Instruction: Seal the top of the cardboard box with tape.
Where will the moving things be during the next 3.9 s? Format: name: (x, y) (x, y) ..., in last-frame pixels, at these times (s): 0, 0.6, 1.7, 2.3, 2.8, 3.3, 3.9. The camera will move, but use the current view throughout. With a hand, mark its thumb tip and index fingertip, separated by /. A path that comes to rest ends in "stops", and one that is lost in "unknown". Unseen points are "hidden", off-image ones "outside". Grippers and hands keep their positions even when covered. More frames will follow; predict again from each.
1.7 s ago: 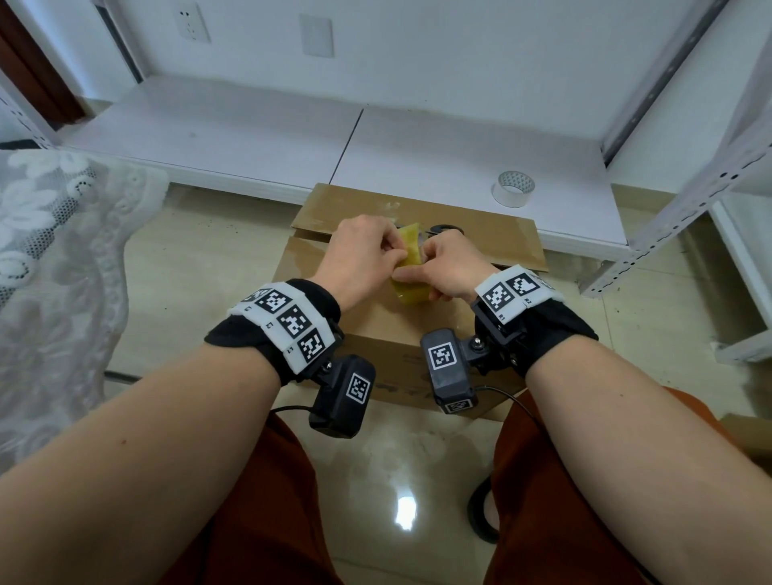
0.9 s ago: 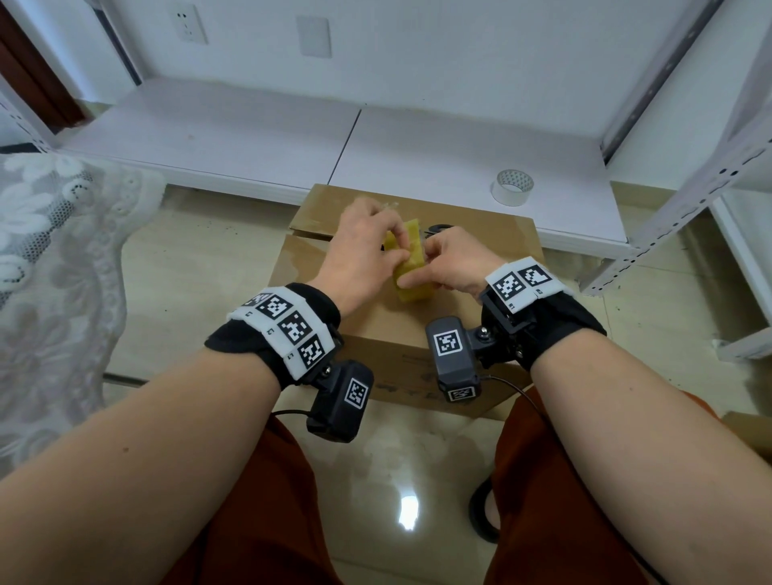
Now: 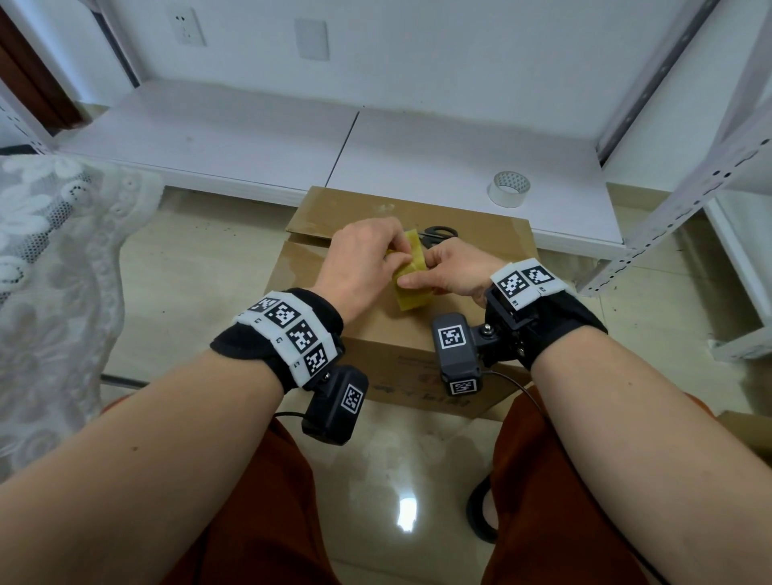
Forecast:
yellow packing tape roll: (411, 269) (417, 268) (350, 212) (334, 228) (345, 228) (360, 242) (364, 242)
left hand: (411, 251)/(406, 252) (419, 256)/(412, 256) (308, 204)/(309, 196) (288, 223)/(286, 217) (308, 234)/(305, 252) (313, 254)/(312, 260) (309, 258)/(307, 259)
right hand: (390, 283)/(407, 288) (396, 277)/(409, 284) (363, 223)/(371, 199) (347, 241)/(364, 226) (356, 235)/(362, 222) (368, 244)/(374, 248) (377, 246)/(381, 242)

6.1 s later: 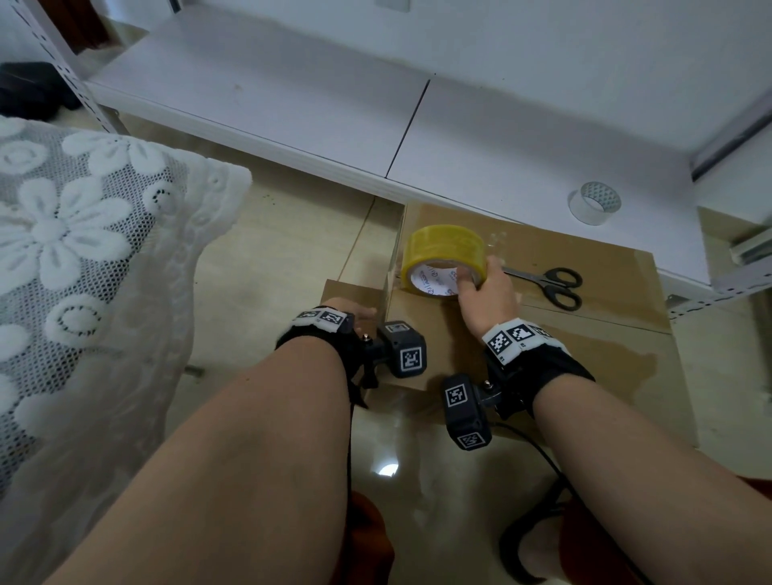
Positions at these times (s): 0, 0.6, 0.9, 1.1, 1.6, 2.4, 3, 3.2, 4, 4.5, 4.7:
yellow packing tape roll: (444, 259) (443, 258) (442, 259) (442, 259) (449, 261) (460, 264) (483, 269) (484, 270) (493, 274) (490, 272) (485, 273)
left hand: (368, 303)/(362, 307) (398, 291)/(409, 276) (437, 322)/(391, 259) (432, 311)/(386, 259) (428, 307)/(383, 271) (444, 321)/(413, 257) (441, 321)/(414, 254) (442, 322)/(415, 255) (442, 321)/(416, 254) (472, 328)/(430, 259) (484, 339)/(436, 275)
right hand: (462, 270)/(470, 273) (457, 269)/(468, 273) (459, 269)/(469, 269) (463, 271)/(476, 259) (463, 271)/(465, 263) (466, 273)/(476, 265) (500, 277)/(502, 264) (505, 278)/(504, 267) (523, 286)/(520, 269) (521, 284)/(517, 268) (517, 281)/(516, 265)

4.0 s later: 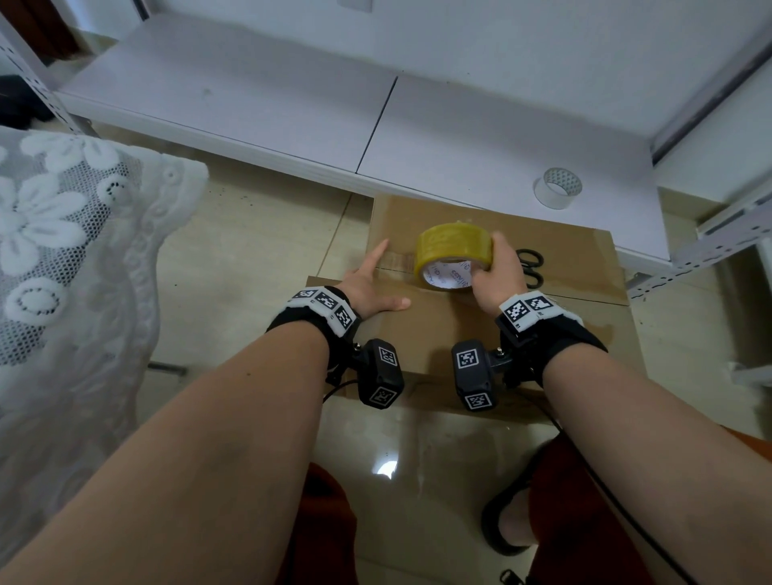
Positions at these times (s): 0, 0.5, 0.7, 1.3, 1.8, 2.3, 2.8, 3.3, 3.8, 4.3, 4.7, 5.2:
yellow packing tape roll: (454, 256) (450, 255) (446, 255) (444, 253) (452, 255) (458, 255) (474, 259) (474, 259) (464, 258) (468, 258) (479, 261) (487, 262)
left hand: (408, 304)/(382, 242) (434, 308)/(393, 245) (446, 317)/(401, 261) (443, 324)/(401, 267) (444, 324)/(404, 253) (444, 325)/(405, 253) (445, 325)/(405, 253) (450, 325)/(408, 255) (466, 337)/(425, 265) (462, 335)/(423, 268) (467, 336)/(425, 262) (478, 340)/(429, 260)
right hand: (481, 265)/(478, 250) (479, 263)/(476, 249) (475, 261)/(474, 246) (459, 258)/(466, 259) (473, 262)/(475, 261) (481, 265)/(484, 259) (503, 272)/(505, 262) (501, 270)/(507, 259) (471, 266)/(481, 264) (488, 265)/(493, 266) (501, 270)/(503, 268) (506, 269)/(509, 265)

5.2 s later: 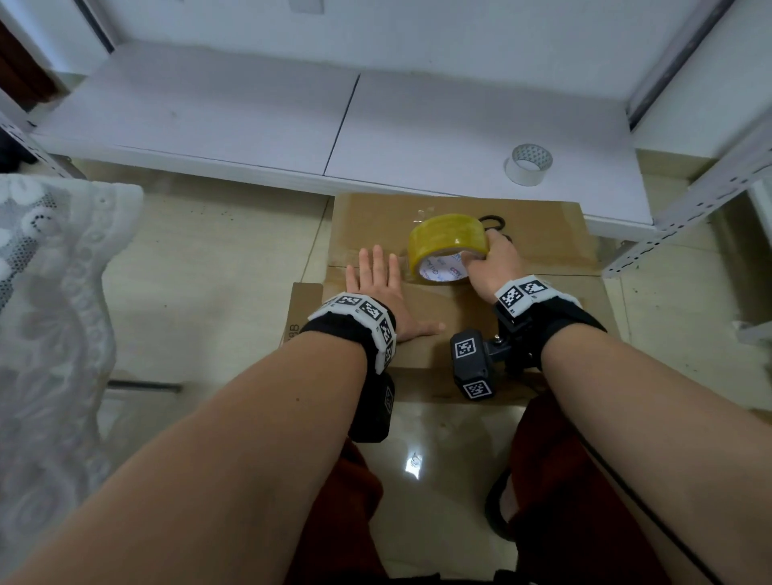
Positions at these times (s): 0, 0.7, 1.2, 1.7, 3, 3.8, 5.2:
yellow packing tape roll: (448, 247) (437, 247) (450, 247) (459, 247) (472, 247) (480, 249) (507, 249)
left hand: (443, 327)/(390, 253) (451, 325)/(403, 263) (453, 326)/(406, 261) (454, 327)/(410, 254) (471, 330)/(431, 259) (475, 340)/(430, 260) (495, 334)/(447, 258)
right hand: (466, 252)/(471, 248) (456, 250)/(466, 257) (473, 251)/(477, 263) (485, 251)/(484, 263) (496, 254)/(504, 262) (501, 252)/(503, 265) (532, 257)/(535, 265)

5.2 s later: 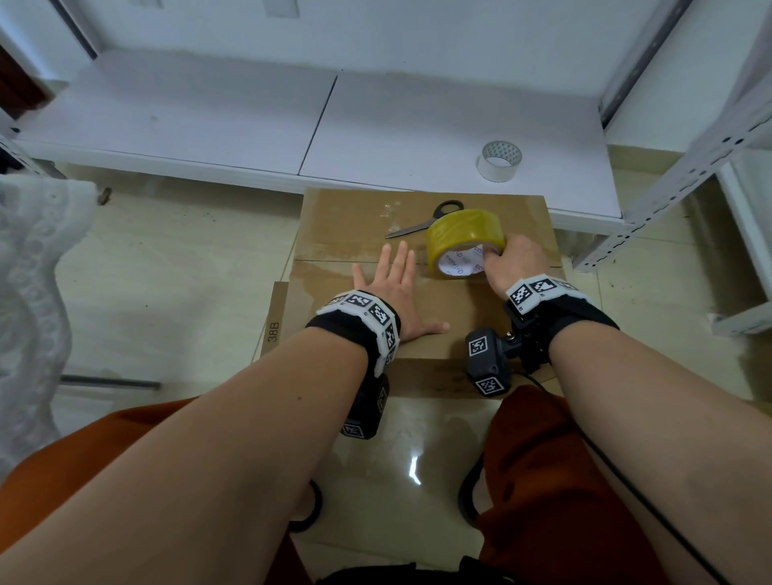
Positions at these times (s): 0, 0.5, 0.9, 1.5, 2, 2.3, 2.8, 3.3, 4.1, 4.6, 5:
yellow packing tape roll: (466, 242) (452, 244) (452, 245) (468, 245) (486, 245) (489, 243) (478, 245) (478, 246) (504, 248) (514, 247) (514, 248)
left hand: (451, 325)/(407, 252) (464, 326)/(420, 262) (462, 329)/(417, 266) (466, 329)/(419, 255) (462, 328)/(420, 256) (466, 326)/(420, 255) (484, 334)/(440, 263) (484, 335)/(440, 264) (486, 335)/(441, 258) (489, 334)/(442, 258) (507, 338)/(463, 256)
right hand: (488, 249)/(494, 258) (467, 250)/(489, 259) (472, 252)/(492, 253) (493, 253)/(490, 254) (514, 255)/(515, 269) (516, 255)/(518, 271) (499, 251)/(508, 266) (494, 253)/(510, 252) (526, 254)/(530, 257) (542, 256)/(546, 253) (540, 256)/(545, 258)

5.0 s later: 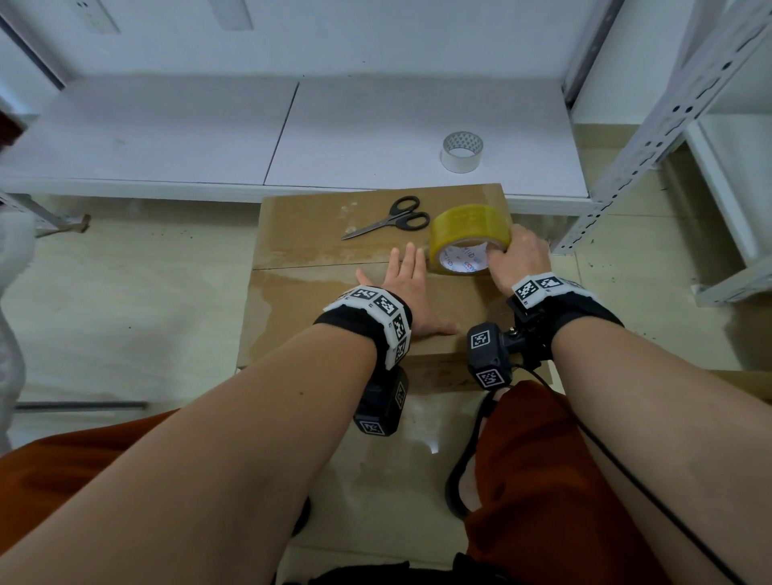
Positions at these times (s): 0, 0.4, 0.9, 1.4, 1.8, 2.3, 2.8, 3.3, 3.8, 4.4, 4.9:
yellow packing tape roll: (469, 239) (457, 239) (464, 239) (475, 238) (489, 236) (488, 237) (480, 236) (493, 237) (509, 236) (503, 236) (499, 233)
left hand: (465, 329)/(418, 251) (459, 332)/(420, 266) (461, 329)/(417, 260) (465, 333)/(418, 256) (465, 334)/(418, 256) (487, 324)/(441, 248) (474, 324)/(444, 260) (481, 327)/(442, 253) (490, 330)/(443, 252) (502, 331)/(467, 265) (488, 328)/(466, 264)
right hand: (494, 245)/(502, 246) (468, 245)/(496, 244) (480, 247)/(490, 257) (499, 249)/(497, 254) (518, 246)/(517, 245) (516, 244)/(519, 246) (486, 239)/(505, 257) (513, 240)/(514, 254) (533, 240)/(532, 250) (513, 242)/(521, 262) (513, 238)/(522, 258)

